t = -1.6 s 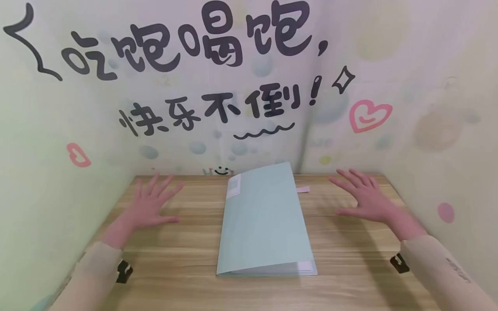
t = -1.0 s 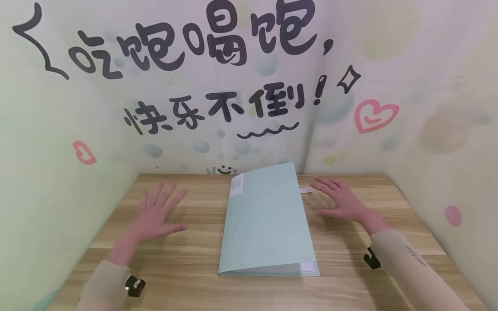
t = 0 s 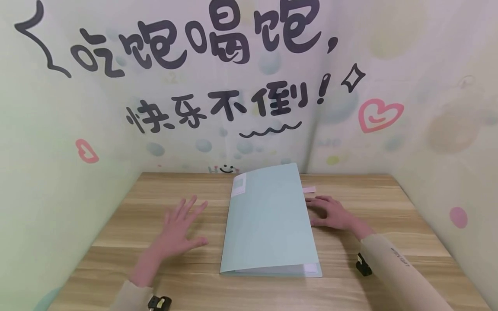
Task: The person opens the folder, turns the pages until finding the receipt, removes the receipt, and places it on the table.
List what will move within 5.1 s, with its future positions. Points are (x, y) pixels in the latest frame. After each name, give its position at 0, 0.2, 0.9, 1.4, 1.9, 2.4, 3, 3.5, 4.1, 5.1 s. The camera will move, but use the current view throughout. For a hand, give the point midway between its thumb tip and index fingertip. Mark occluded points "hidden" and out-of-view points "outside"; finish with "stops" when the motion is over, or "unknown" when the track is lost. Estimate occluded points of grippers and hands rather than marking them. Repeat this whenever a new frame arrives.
light blue folder: (268, 223) (268, 223) (268, 223) (269, 223) (266, 221) (252, 219) (230, 224) stops
left hand: (207, 221) (214, 224) (248, 241) (261, 253) (250, 253) (229, 247) (212, 235) (180, 221) (148, 224) (137, 246)

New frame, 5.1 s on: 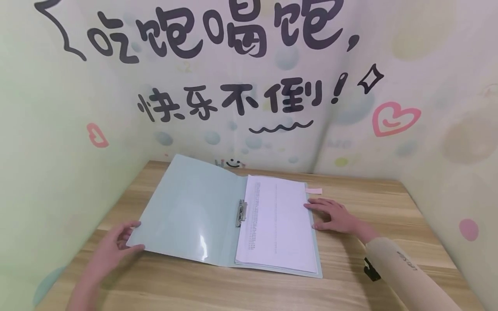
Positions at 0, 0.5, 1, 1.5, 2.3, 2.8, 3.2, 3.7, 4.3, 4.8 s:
left hand: (142, 235) (147, 242) (149, 241) (165, 232) (178, 235) stops

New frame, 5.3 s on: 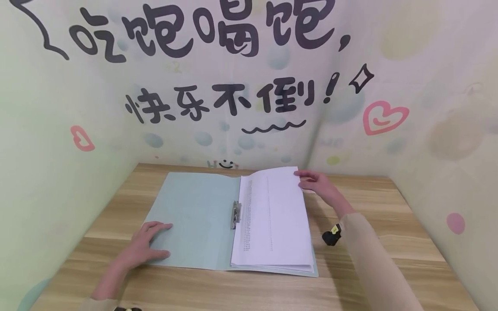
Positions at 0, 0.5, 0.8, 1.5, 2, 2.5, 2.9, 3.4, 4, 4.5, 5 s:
white printed sheet: (272, 217) (272, 212) (265, 210) (237, 207) (214, 210) (204, 216) (205, 218) (207, 220) stops
right hand: (295, 179) (286, 165) (274, 156) (233, 151) (210, 163) (200, 178) (198, 187) (197, 193) (197, 202) (199, 203) (206, 196)

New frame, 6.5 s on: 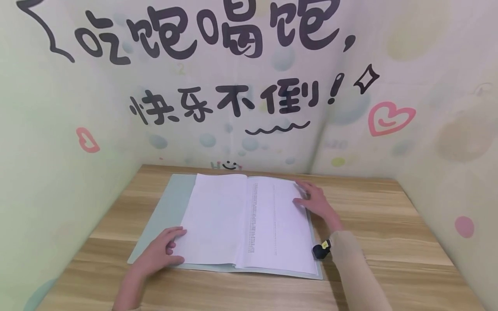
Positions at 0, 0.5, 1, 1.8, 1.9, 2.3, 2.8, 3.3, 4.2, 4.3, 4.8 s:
white printed sheet: (276, 224) (276, 224) (275, 223) (277, 221) (276, 220) (277, 219) (279, 217) (273, 212) (242, 210) (239, 209) (221, 211)
right hand: (294, 190) (299, 193) (298, 195) (298, 189) (298, 188) (299, 185) (297, 177) (284, 161) (240, 151) (234, 152) (214, 158)

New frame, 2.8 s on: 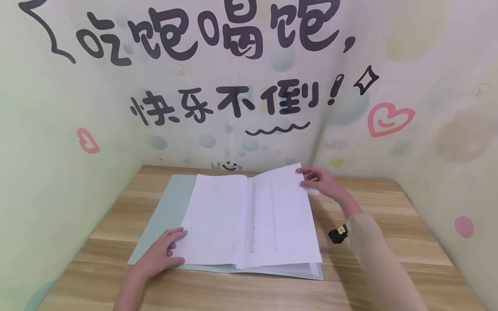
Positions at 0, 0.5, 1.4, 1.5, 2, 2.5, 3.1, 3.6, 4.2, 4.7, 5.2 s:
white printed sheet: (279, 217) (275, 212) (244, 209) (240, 209) (223, 211) (211, 216) (207, 220) (208, 221) stops
left hand: (186, 246) (185, 246) (185, 245) (185, 245) (181, 246) (176, 246) (172, 247) (174, 246) (179, 243) stops
right hand: (297, 178) (285, 161) (240, 152) (234, 152) (214, 159) (201, 172) (199, 188) (200, 194) (197, 204) stops

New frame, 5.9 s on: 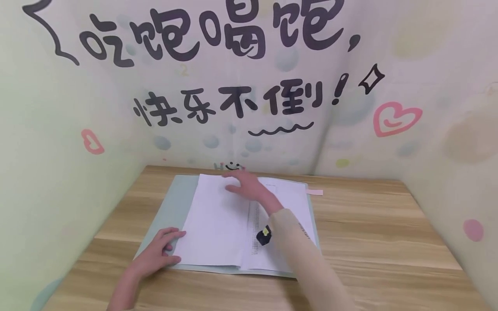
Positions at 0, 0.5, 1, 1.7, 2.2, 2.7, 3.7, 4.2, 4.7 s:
white printed sheet: (280, 224) (280, 224) (280, 224) (280, 224) (280, 225) (280, 224) (282, 222) (282, 218) (274, 212)
right hand: (223, 181) (263, 176) (293, 183) (303, 194) (303, 196) (302, 194) (304, 185) (299, 174) (282, 159)

